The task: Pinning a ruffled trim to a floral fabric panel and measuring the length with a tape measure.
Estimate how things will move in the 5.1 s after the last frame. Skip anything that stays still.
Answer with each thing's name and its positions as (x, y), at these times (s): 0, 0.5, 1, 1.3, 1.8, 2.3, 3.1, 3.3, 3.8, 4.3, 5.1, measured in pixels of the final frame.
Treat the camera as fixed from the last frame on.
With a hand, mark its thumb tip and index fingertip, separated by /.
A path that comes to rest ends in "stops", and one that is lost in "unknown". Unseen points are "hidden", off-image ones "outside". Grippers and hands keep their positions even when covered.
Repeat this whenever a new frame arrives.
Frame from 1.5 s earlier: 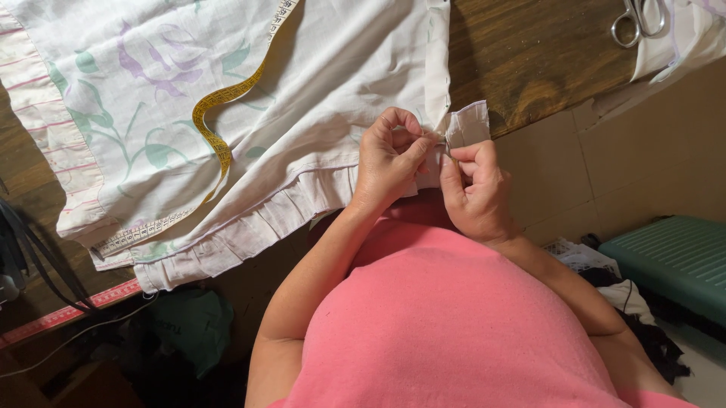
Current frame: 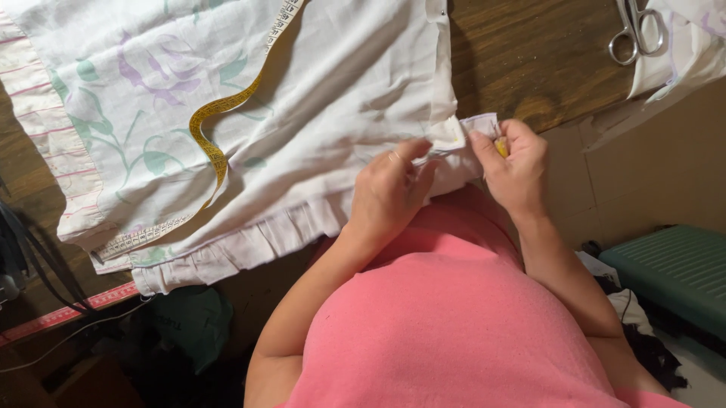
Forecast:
white floral fabric panel with ruffled trim: (240, 125) (242, 122) (242, 79) (235, 41) (235, 27) stops
yellow seam ripper: (501, 146) (534, 65) (553, 52) stops
left hand: (433, 165)/(427, 146) (438, 125)/(441, 102) (457, 97)/(464, 102) (459, 115)/(444, 109) (460, 118)/(441, 107) (459, 114)/(442, 106) (453, 116)/(439, 105) (460, 119)/(442, 106) (455, 102)/(439, 107) (461, 109)/(442, 101) (458, 123)/(441, 108)
right hand: (476, 133)/(483, 139) (519, 64)/(538, 52) (467, 122)/(477, 116) (465, 125)/(469, 123) (459, 126)/(464, 124) (459, 125)/(464, 122) (476, 104)/(477, 104) (475, 109)/(471, 103) (465, 107)/(472, 104) (464, 119)/(472, 113) (466, 120)/(465, 120)

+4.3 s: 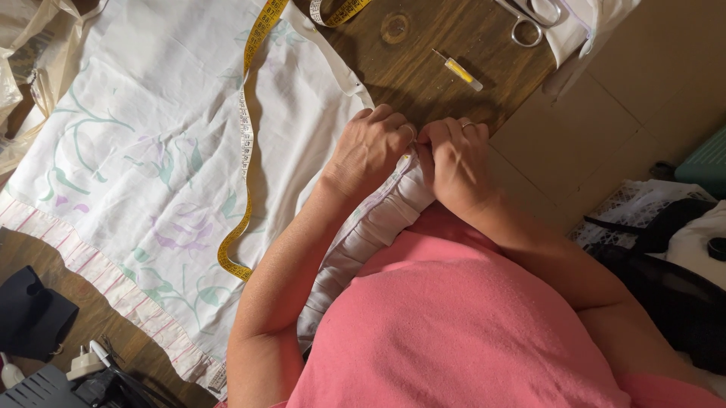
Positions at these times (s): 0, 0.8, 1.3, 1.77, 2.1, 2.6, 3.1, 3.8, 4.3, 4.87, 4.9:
left hand: (415, 144)/(398, 145) (419, 156)/(398, 152) (416, 144)/(401, 144) (415, 153)/(404, 148) (415, 159)/(406, 152) (415, 157)/(415, 151) (415, 150)/(413, 145) (413, 139)/(413, 135) stops
right hand: (423, 150)/(426, 143) (421, 155)/(419, 156) (420, 156)/(421, 156) (415, 156)/(423, 148) (418, 161)/(424, 152) (437, 167)/(437, 147) (450, 159)/(449, 154) (446, 170)/(464, 146) (450, 141)/(450, 138) (442, 149)/(444, 140) (438, 147)/(441, 136)

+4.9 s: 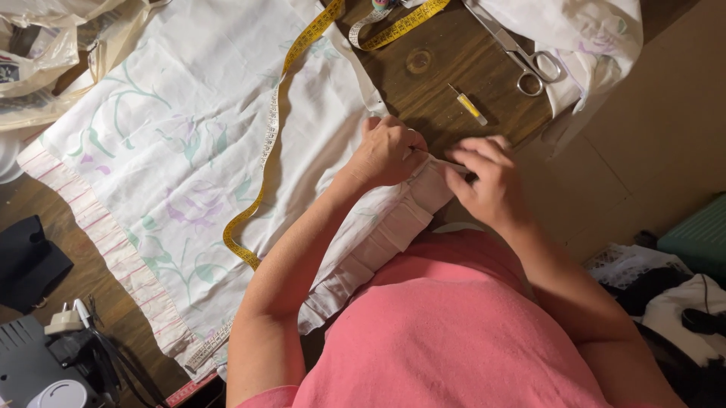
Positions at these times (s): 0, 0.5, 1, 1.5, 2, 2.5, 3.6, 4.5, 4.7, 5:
right hand: (445, 165)/(449, 156) (432, 158)/(436, 155) (429, 158)/(434, 159) (424, 68)/(430, 75) unknown

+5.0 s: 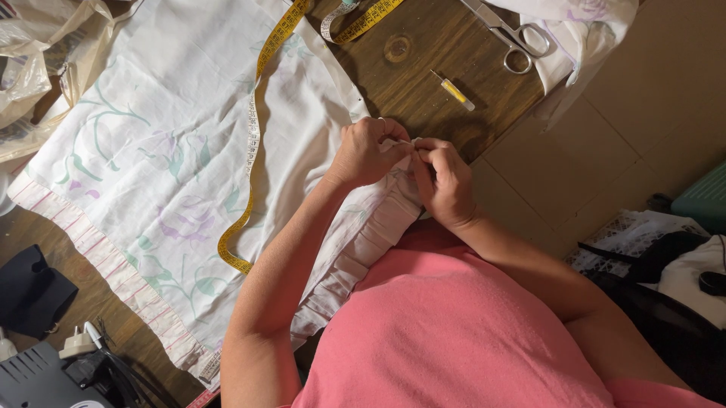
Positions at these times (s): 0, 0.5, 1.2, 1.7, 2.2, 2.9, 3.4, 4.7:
left hand: (406, 148)/(408, 140) (409, 148)/(412, 141) (410, 145)/(412, 140) (408, 143)/(410, 141) (408, 144)/(412, 139) (413, 148)/(414, 141) (417, 162)/(402, 151) (419, 155)/(415, 146)
right hand: (415, 150)/(419, 158) (423, 153)/(431, 156) (428, 153)/(433, 153) (428, 146)/(429, 151) (430, 136)/(428, 142) (428, 149)/(424, 141) (423, 156)/(421, 135) (420, 154)/(409, 144)

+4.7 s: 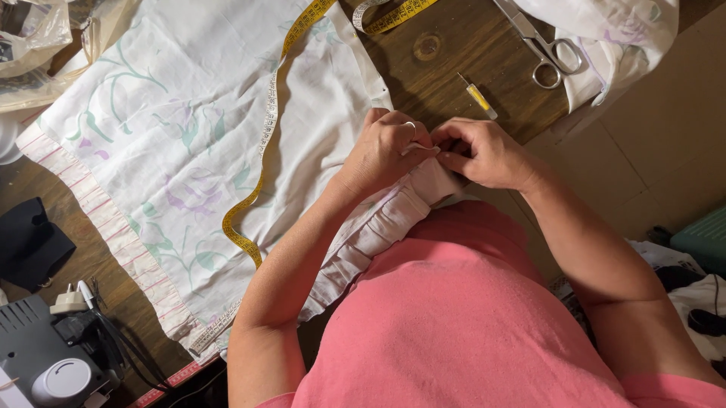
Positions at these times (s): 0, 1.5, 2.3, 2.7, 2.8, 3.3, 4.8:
white floral fabric panel with ruffled trim: (231, 155) (235, 158) (234, 154) (235, 139) stops
left hand: (436, 156)/(433, 147) (429, 164)/(422, 158) (432, 161)/(421, 142) (428, 164)/(423, 149) (429, 166)/(423, 149) (434, 136)/(435, 127) (417, 167)/(411, 150)
right hand: (437, 155)/(427, 144) (481, 155)/(479, 128) (452, 130)/(453, 130) (444, 144)/(443, 142) (441, 140)/(442, 138) (441, 135)/(444, 134) (432, 161)/(433, 159)

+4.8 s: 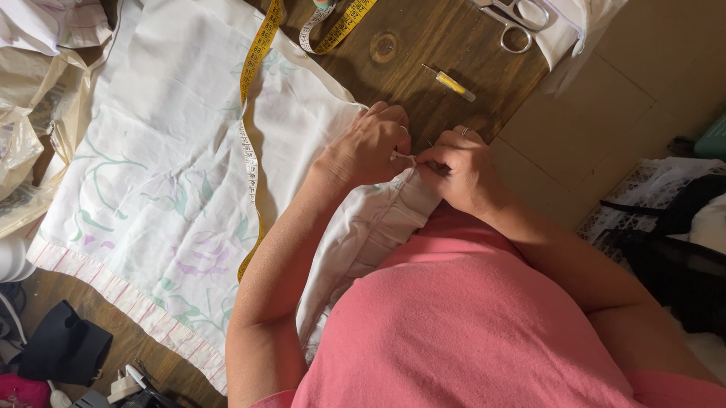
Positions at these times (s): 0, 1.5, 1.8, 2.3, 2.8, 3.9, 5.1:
white floral fabric panel with ruffled trim: (222, 197) (222, 198) (222, 198) (222, 198) (220, 198) (224, 205) (225, 214)
straight sewing pin: hidden hidden hidden (420, 162) (421, 160) (422, 135) (416, 155)
left hand: (408, 170)/(397, 155) (410, 166)/(411, 162) (409, 164)/(409, 162) (409, 157)/(404, 159) (403, 155)/(410, 162) (406, 166)/(408, 143) (400, 171)/(402, 143)
right hand: (420, 162)/(421, 161) (423, 166)/(421, 167) (423, 168)/(423, 167) (421, 167)/(423, 170) (420, 163)/(423, 169) (436, 132)/(435, 128) (421, 150)/(417, 150)

